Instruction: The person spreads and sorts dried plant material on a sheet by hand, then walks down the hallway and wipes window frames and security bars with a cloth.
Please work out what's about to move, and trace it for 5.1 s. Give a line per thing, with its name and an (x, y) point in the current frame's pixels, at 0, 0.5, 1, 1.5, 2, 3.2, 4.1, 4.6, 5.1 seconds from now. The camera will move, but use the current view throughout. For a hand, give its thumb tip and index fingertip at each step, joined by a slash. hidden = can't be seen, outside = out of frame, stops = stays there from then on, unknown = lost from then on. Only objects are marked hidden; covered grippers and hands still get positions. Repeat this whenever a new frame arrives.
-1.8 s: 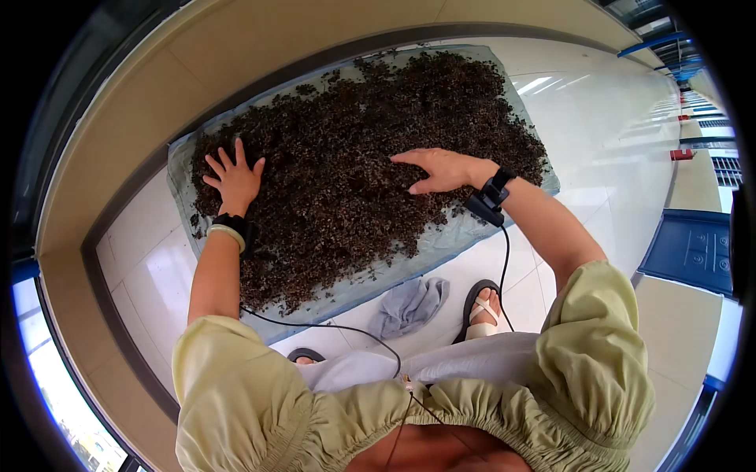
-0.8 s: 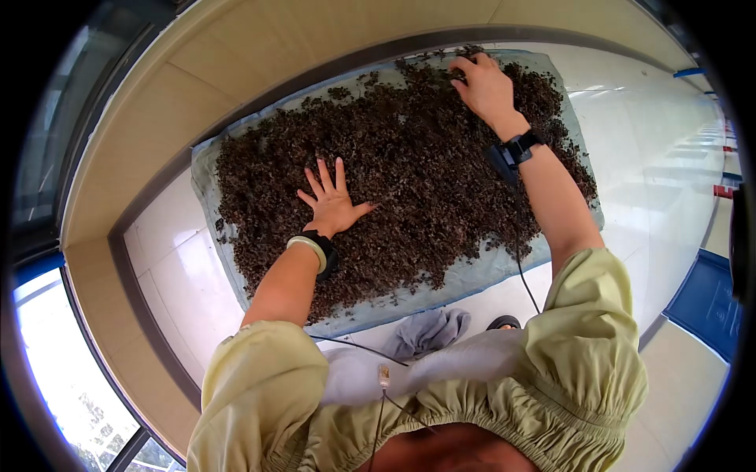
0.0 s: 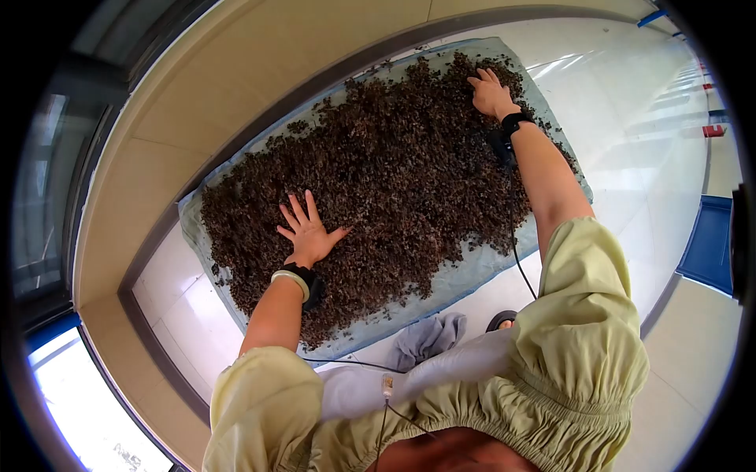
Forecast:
dark brown dried plant material: (378, 191) (382, 185) (388, 186) (403, 185) (400, 193) (380, 235) (382, 254) stops
left hand: (346, 231)/(306, 191) (347, 232)/(307, 191) (345, 231)/(307, 192) (343, 230)/(307, 190) (344, 228)/(307, 190) (392, 299)/(369, 271) (453, 271)/(415, 228) (431, 249)/(425, 235) (423, 256)/(420, 230)
right hand: (479, 95)/(470, 77) (495, 100)/(484, 82) (521, 135)/(515, 109) (537, 176)/(538, 151) (485, 166)/(482, 136) (462, 247)/(444, 244) (463, 237)/(454, 225) (453, 259)/(446, 230) (456, 240)/(452, 235)

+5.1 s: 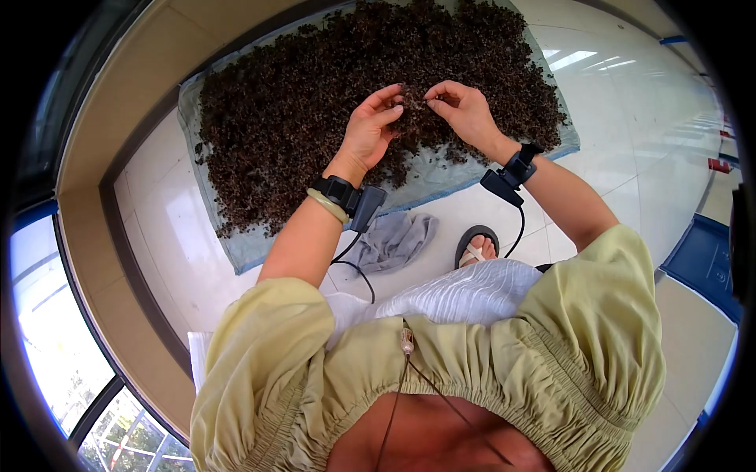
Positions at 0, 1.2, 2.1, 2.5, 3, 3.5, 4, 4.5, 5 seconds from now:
dark brown dried plant material: (364, 101) (365, 100) (366, 105) (369, 106) (360, 108) (357, 115) (352, 119) (352, 116) (357, 113)
left hand: (398, 107)/(398, 88) (410, 96)/(411, 93) (422, 111)/(418, 109) (419, 158)/(416, 144) (391, 172)/(398, 147) (342, 180)/(343, 169) (336, 166)/(338, 158) (366, 166)/(355, 138) (351, 196)/(340, 161)
right hand: (432, 103)/(429, 98) (436, 95)/(429, 97) (432, 106)/(427, 107) (435, 125)/(422, 101) (461, 121)/(453, 111) (478, 119)/(457, 95) (417, 145)/(415, 145) (412, 153)/(400, 130) (439, 188)/(411, 166)

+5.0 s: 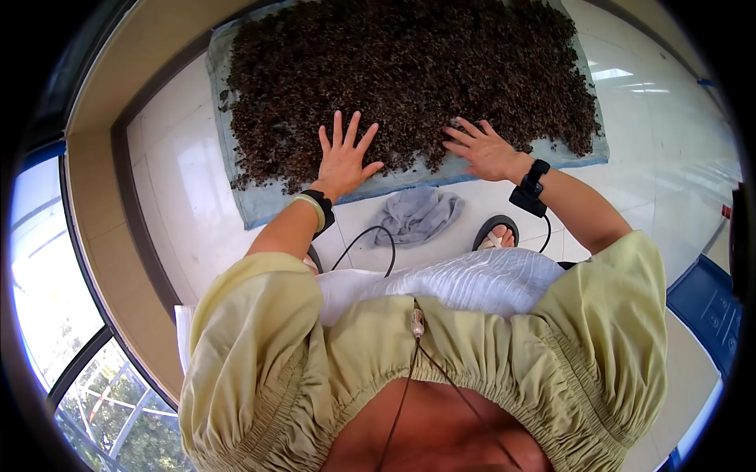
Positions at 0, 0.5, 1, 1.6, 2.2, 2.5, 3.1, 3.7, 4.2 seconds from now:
dark brown dried plant material: (402, 80) (402, 80) (405, 75) (404, 78) (415, 72) (418, 69) stops
left hand: (381, 163)/(376, 125) (377, 134)/(383, 121) (378, 112)/(370, 105) (409, 91)/(409, 83) (462, 94)/(457, 82) (468, 98)/(464, 90) (469, 104)/(468, 96) (468, 100)/(466, 93) (470, 102)/(471, 90)
right hand: (473, 170)/(448, 143) (469, 166)/(446, 140) (465, 149)/(446, 124) (462, 149)/(446, 127) (473, 91)/(462, 83) (475, 90)/(468, 82) (480, 82)/(469, 87) (480, 80)/(469, 85) (483, 86)/(473, 88)

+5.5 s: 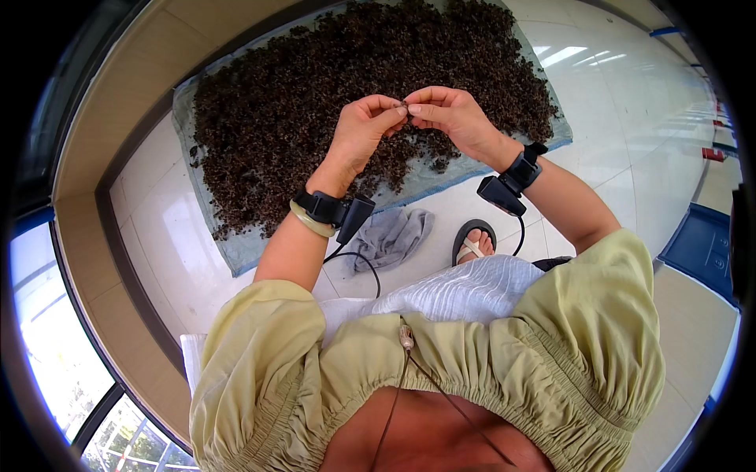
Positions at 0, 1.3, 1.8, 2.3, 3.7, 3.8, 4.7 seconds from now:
dark brown dried plant material: (359, 101) (358, 110) (352, 118) (352, 123) (351, 101) stops
left hand: (404, 108)/(405, 110) (348, 101)/(348, 109) (350, 130)/(343, 123) (400, 176)/(392, 180) (389, 123)/(393, 116) (392, 124)/(395, 117) (393, 122)/(400, 117)
right hand: (416, 102)/(407, 103) (422, 118)/(416, 104) (426, 158)/(412, 148) (421, 165)/(407, 157) (413, 109)/(400, 96) (411, 109)/(398, 103) (415, 110)/(413, 115)

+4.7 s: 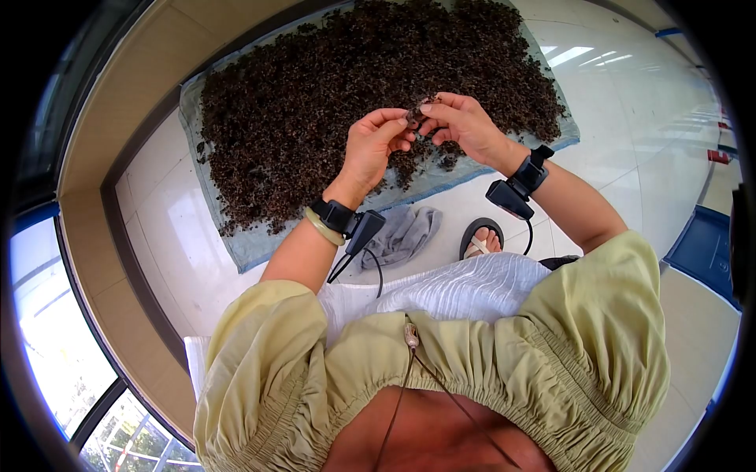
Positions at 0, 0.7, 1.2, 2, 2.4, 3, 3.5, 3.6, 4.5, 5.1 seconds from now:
dark brown dried plant material: (364, 99) (364, 103) (363, 103) (357, 112) (357, 113) (357, 114) (358, 113) (358, 113) (357, 112) (367, 67)
left hand: (402, 119)/(409, 113) (412, 124)/(416, 122) (410, 121)/(421, 119) (367, 139)/(359, 144) (344, 149)/(338, 139) (347, 146)/(344, 142) (347, 143)/(339, 129) (355, 147)/(347, 123) (360, 140)/(369, 111) (364, 177)/(356, 173)
right hand: (425, 106)/(422, 112) (422, 115)/(416, 118) (427, 110)/(420, 112) (423, 128)/(418, 114) (425, 138)/(422, 110) (428, 144)/(423, 119) (428, 144)/(422, 121) (427, 144)/(422, 121) (425, 157)/(412, 129) (427, 177)/(416, 162)

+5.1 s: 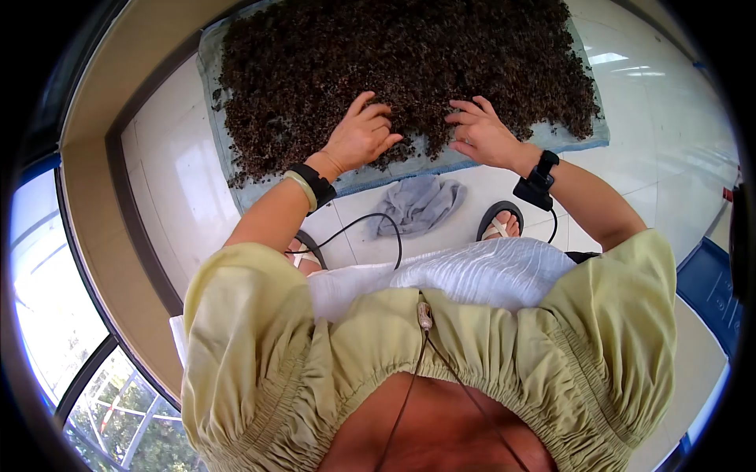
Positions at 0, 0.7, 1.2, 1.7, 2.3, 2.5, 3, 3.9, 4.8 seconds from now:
gray cloth: hidden (447, 192) (464, 74) (540, 71) (632, 153) (676, 185) hidden hidden hidden
left hand: (396, 139)/(387, 134) (446, 187)/(441, 181) (433, 32)/(433, 39) (436, 197)/(451, 172) (403, 148)/(404, 111) (421, 125)/(416, 65) unknown
right hand: (460, 149)/(451, 132) (452, 150)/(445, 151) (459, 67)/(450, 70) (560, 58)/(543, 51) (650, 147)/(631, 133) (691, 206)/(680, 200) unknown

